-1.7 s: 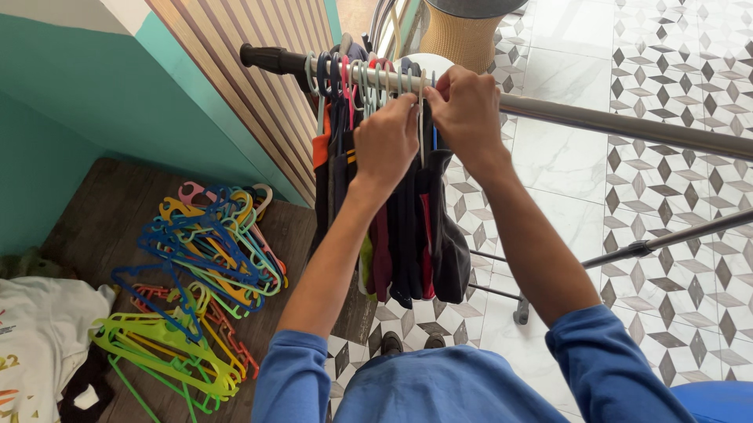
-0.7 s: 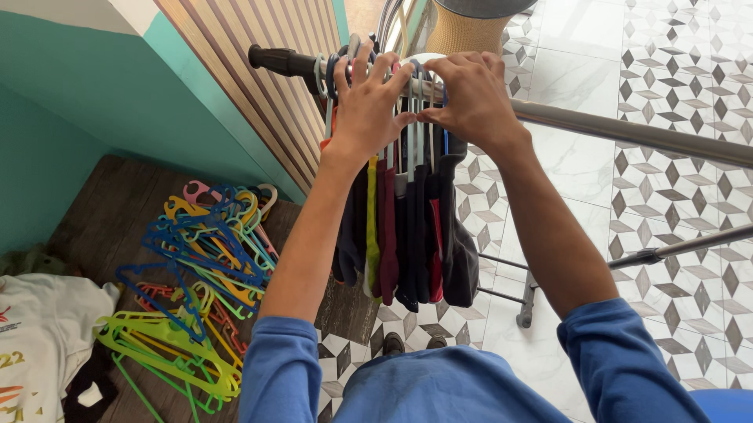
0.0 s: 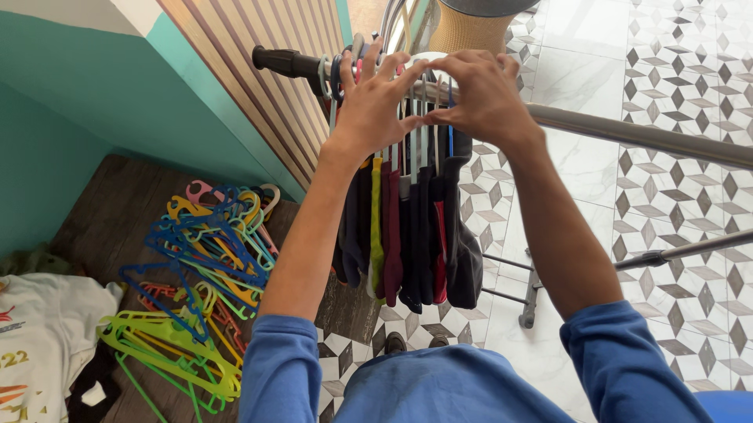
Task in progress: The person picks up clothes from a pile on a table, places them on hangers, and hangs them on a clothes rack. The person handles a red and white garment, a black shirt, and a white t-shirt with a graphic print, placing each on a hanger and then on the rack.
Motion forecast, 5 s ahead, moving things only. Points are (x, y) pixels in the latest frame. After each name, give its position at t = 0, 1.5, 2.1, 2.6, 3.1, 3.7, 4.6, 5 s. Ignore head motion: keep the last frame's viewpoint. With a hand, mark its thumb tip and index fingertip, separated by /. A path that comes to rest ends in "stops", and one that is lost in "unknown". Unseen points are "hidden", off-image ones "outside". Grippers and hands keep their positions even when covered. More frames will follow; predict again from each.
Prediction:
black shirt on a blue hanger: (462, 233) (462, 228) (449, 235) (442, 245) (435, 247) (458, 252) stops
left hand: (424, 129)/(426, 64) (432, 154)/(419, 119) (449, 248)/(437, 238) (434, 262)/(429, 246) (398, 304)/(389, 281) (385, 345)/(374, 320) (374, 405)/(354, 386) outside
right hand: (423, 130)/(431, 70) (461, 160)/(475, 156) (438, 274)/(451, 261) (428, 297)/(443, 271) (436, 318)/(452, 286) (425, 340)/(428, 320) (406, 389)/(400, 353) outside/(356, 389)

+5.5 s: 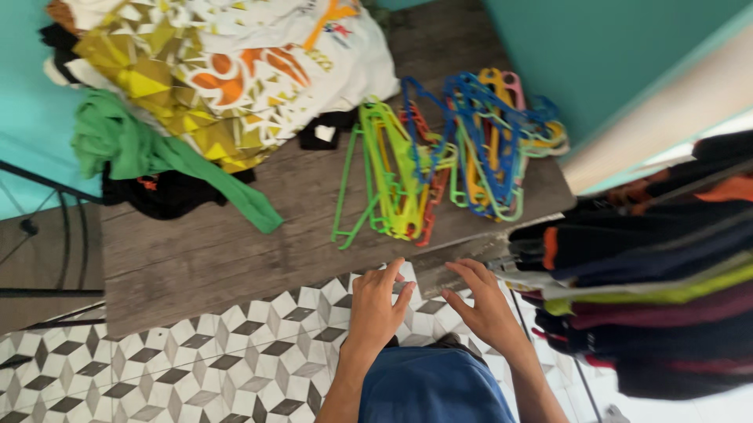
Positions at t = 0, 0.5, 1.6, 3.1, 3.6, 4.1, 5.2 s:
white graphic t-shirt with yellow collar: (241, 73) (241, 73) (241, 73) (245, 90) (250, 77) (271, 117) (301, 169)
left hand: (413, 286)/(404, 261) (330, 258)/(321, 238) (320, 172)/(311, 155) (308, 74)/(309, 66) (302, 50)/(298, 55) (318, 122)/(312, 102) (233, 133)/(262, 139)
right hand: (444, 294)/(449, 266) (357, 266)/(360, 240) (342, 182)/(340, 160) (342, 162)/(344, 143) (350, 151)/(355, 125) (365, 136)/(357, 110) (350, 122)/(333, 133)

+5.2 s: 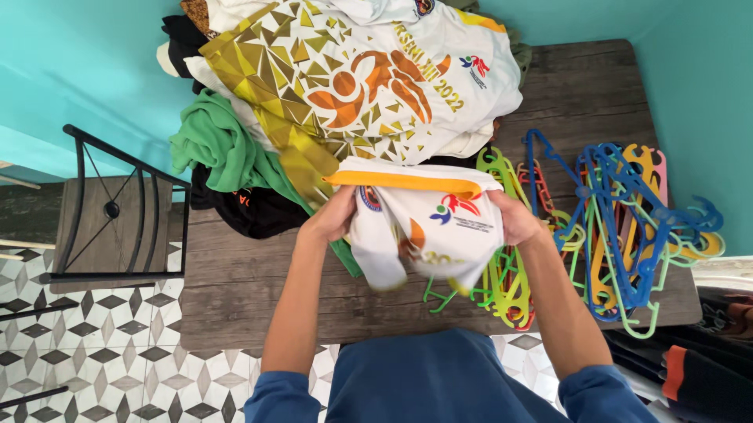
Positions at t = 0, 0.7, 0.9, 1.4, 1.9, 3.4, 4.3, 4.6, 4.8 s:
white graphic t-shirt with yellow collar: (418, 223) (409, 261) (405, 254) (402, 235) (404, 232) (390, 221) (395, 234) stops
blue plastic hanger: (555, 197) (555, 197) (555, 197) (555, 197) (555, 197) (552, 190) (552, 191) (553, 193) (548, 184)
left hand: (358, 176)/(381, 181) (358, 210)/(354, 232) (347, 211)/(349, 225) (349, 183)/(337, 170) (397, 258)/(392, 245) (495, 236)/(487, 219) (477, 251)/(478, 247) (461, 254)/(463, 252) (447, 252)/(450, 249)
right hand: (489, 187)/(461, 190) (457, 210)/(458, 212) (464, 214)/(465, 214) (459, 195)/(468, 177) (488, 238)/(496, 209) (557, 229)/(575, 217) (549, 225)/(558, 227) (560, 226)/(557, 227) (551, 227)/(551, 226)

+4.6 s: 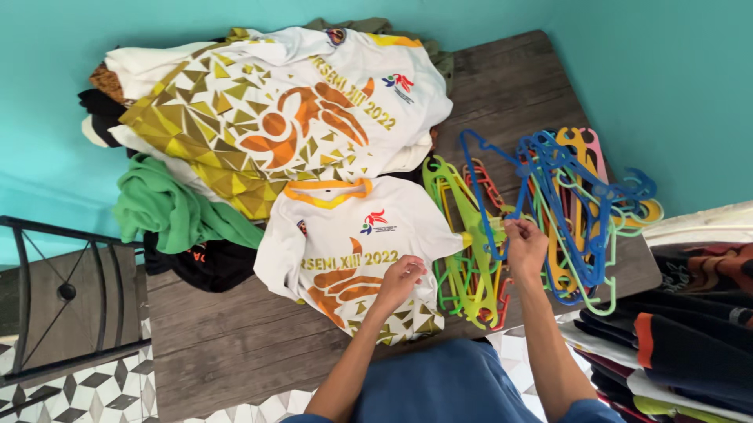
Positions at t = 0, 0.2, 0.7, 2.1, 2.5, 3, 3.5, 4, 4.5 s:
blue plastic hanger: (494, 190) (485, 183) (380, 231) (371, 241) (388, 239) (376, 243) (381, 255) (381, 243) (377, 246)
left hand: (420, 267)/(423, 264) (407, 269)/(410, 264) (341, 250)/(350, 239) (319, 245)/(330, 247) (292, 203)/(291, 212) (290, 203)/(287, 210) (288, 205)/(287, 212) (295, 215)/(297, 216) (303, 231)/(303, 231)
right hand: (507, 221)/(506, 222) (497, 225)/(498, 223) (438, 269)/(435, 263) (393, 227)/(393, 236) (401, 227)/(402, 228) (394, 235)/(394, 237) (398, 244)/(401, 252) (412, 241)/(410, 244) (402, 240)/(404, 239)

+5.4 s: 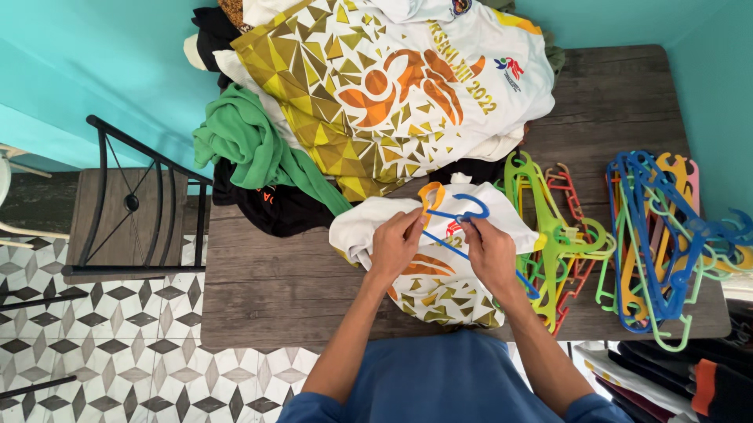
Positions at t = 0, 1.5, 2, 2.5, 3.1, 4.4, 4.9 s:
blue plastic hanger: (453, 229) (456, 226) (457, 231) (454, 233) (424, 184) (417, 196) (411, 205)
left hand: (424, 220)/(421, 211) (443, 217)/(444, 207) (448, 243)/(446, 206) (430, 238)/(431, 226) (392, 205)/(387, 192) (381, 206)/(376, 195) (382, 214)/(376, 201)
right hand: (464, 224)/(467, 222) (457, 224)/(461, 222) (454, 230)/(447, 215) (449, 238)/(447, 227) (456, 224)/(459, 218) (498, 198)/(491, 202) (502, 199)/(501, 201)

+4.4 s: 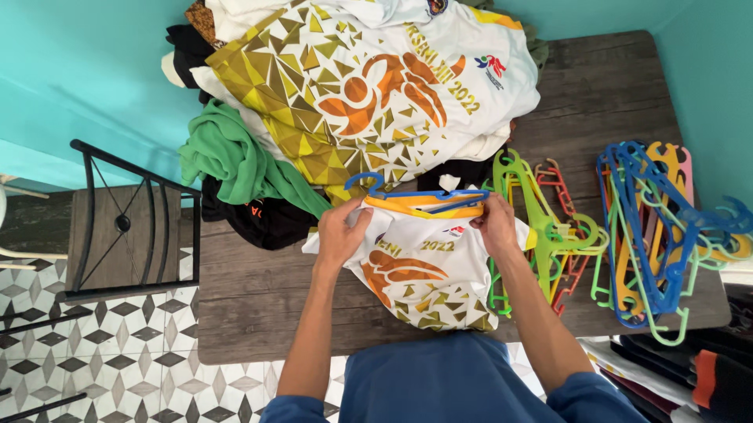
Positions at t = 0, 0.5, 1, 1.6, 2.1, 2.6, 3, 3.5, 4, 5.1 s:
white graphic t-shirt with yellow collar: (421, 258) (420, 263) (420, 262) (415, 262) (415, 263) (404, 263) (410, 264) (413, 261) stops
blue plastic hanger: (406, 197) (399, 207) (394, 202) (387, 217) (392, 215) (384, 207) (389, 209) (416, 196) (417, 198) (386, 190)
left hand: (370, 210)/(364, 199) (371, 218)/(364, 205) (385, 218)/(378, 206) (377, 231)/(371, 218) (377, 229)/(372, 215) (373, 223)/(370, 209) (376, 223)/(374, 210) (360, 216)/(357, 201) (346, 225)/(343, 207) (338, 215)/(337, 207)
right hand: (488, 195)/(481, 198) (491, 196)/(491, 197) (430, 215)/(432, 212) (425, 224)/(435, 200) (435, 213)/(433, 207) (411, 226)/(406, 210) (420, 224)/(423, 213) (447, 208)/(449, 199) (455, 206)/(454, 200) (496, 204)/(494, 196)

